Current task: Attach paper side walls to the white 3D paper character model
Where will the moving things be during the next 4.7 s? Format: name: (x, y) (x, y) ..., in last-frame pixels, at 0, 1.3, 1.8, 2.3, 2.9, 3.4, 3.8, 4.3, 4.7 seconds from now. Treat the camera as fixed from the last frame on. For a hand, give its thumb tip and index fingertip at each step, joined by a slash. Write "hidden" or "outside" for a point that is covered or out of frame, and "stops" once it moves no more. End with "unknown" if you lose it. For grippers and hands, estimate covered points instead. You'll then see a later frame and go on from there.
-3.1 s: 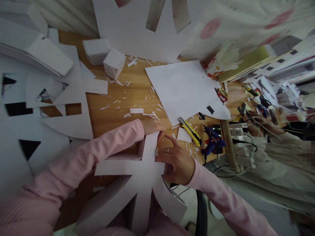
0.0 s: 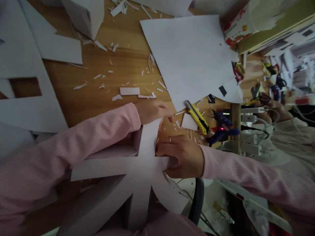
white 3D paper character model: (144, 170) (143, 169) (142, 168) (142, 168) (142, 169) (141, 169) (141, 167) (144, 171) (153, 177)

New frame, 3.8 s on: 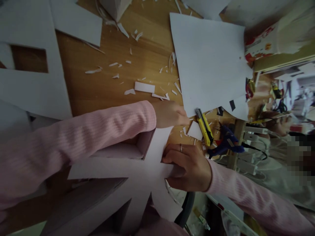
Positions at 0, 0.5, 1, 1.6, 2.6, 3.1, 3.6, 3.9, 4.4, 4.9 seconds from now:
white 3D paper character model: (144, 172) (147, 176) (156, 185) (151, 181) (150, 181) (147, 179) (147, 179) (149, 179) (154, 181) (147, 178)
left hand: (187, 120)/(186, 126) (188, 119)/(185, 120) (153, 204)/(182, 157) (159, 199)/(162, 159) (169, 202)/(167, 166) (171, 203)/(166, 167) (164, 195)/(171, 168) (164, 192)/(169, 169) (164, 197)/(172, 161) (172, 181)/(183, 171)
right hand: (167, 172)/(165, 167) (167, 177)/(163, 165) (166, 175)/(163, 163) (166, 176)/(160, 161) (164, 177)/(165, 158) (165, 179)/(165, 164) (166, 180)/(168, 168) (166, 181)/(169, 169) (167, 179)/(164, 165) (168, 177)/(165, 164)

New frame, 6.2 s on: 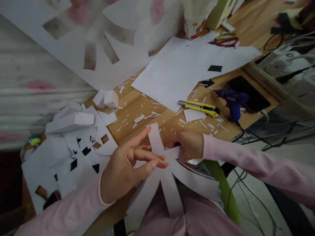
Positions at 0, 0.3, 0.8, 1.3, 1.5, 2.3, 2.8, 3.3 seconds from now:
left hand: (159, 160)/(147, 126) (159, 158)/(147, 128) (148, 171)/(161, 146) (147, 161)/(166, 143) (151, 161)/(166, 144) (153, 163)/(167, 150) (153, 165)/(166, 152) (151, 165)/(167, 150)
right hand: (179, 158)/(171, 151) (179, 159)/(172, 151) (178, 158)/(171, 150) (178, 156)/(170, 149) (178, 156)/(169, 148) (176, 155)/(169, 149) (178, 156)/(169, 147) (174, 154)/(163, 146)

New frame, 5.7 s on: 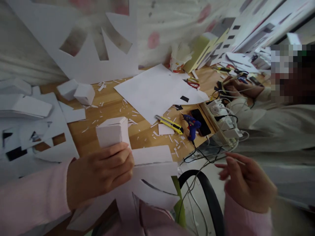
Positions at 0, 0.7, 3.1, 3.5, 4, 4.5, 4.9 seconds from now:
left hand: (118, 172)/(130, 168) (117, 169)/(131, 159) (117, 170)/(131, 159) (113, 172)/(130, 158) (116, 176)/(133, 160) (115, 177)/(133, 160) (114, 179)/(129, 161)
right hand: (225, 158)/(218, 148) (148, 134)/(147, 129) (158, 139)/(152, 136) (143, 161)/(136, 150) (143, 163)/(134, 158) (142, 164)/(134, 158) (140, 163)/(131, 153)

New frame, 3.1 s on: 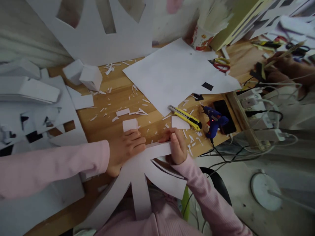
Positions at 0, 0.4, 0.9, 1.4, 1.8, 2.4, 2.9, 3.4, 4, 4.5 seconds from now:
white 3D paper character model: (136, 167) (136, 169) (136, 170) (136, 168) (134, 168) (132, 128) (140, 151) (138, 150) stops
left hand: (125, 163)/(140, 153) (121, 165)/(139, 152) (124, 169)/(141, 154) (123, 171)/(142, 156) (121, 173)/(138, 156) (113, 139)/(120, 116) (130, 164)/(129, 149) (126, 172)/(127, 136) (125, 148)/(128, 146) (122, 152)/(124, 143)
right hand: (172, 136)/(165, 132) (152, 158)/(145, 145) (153, 160)/(143, 153) (151, 160)/(143, 153) (150, 159)/(140, 148) (182, 190)/(165, 158) (152, 172)/(158, 153) (143, 165)/(152, 143) (139, 165)/(146, 139) (144, 170)/(150, 141)

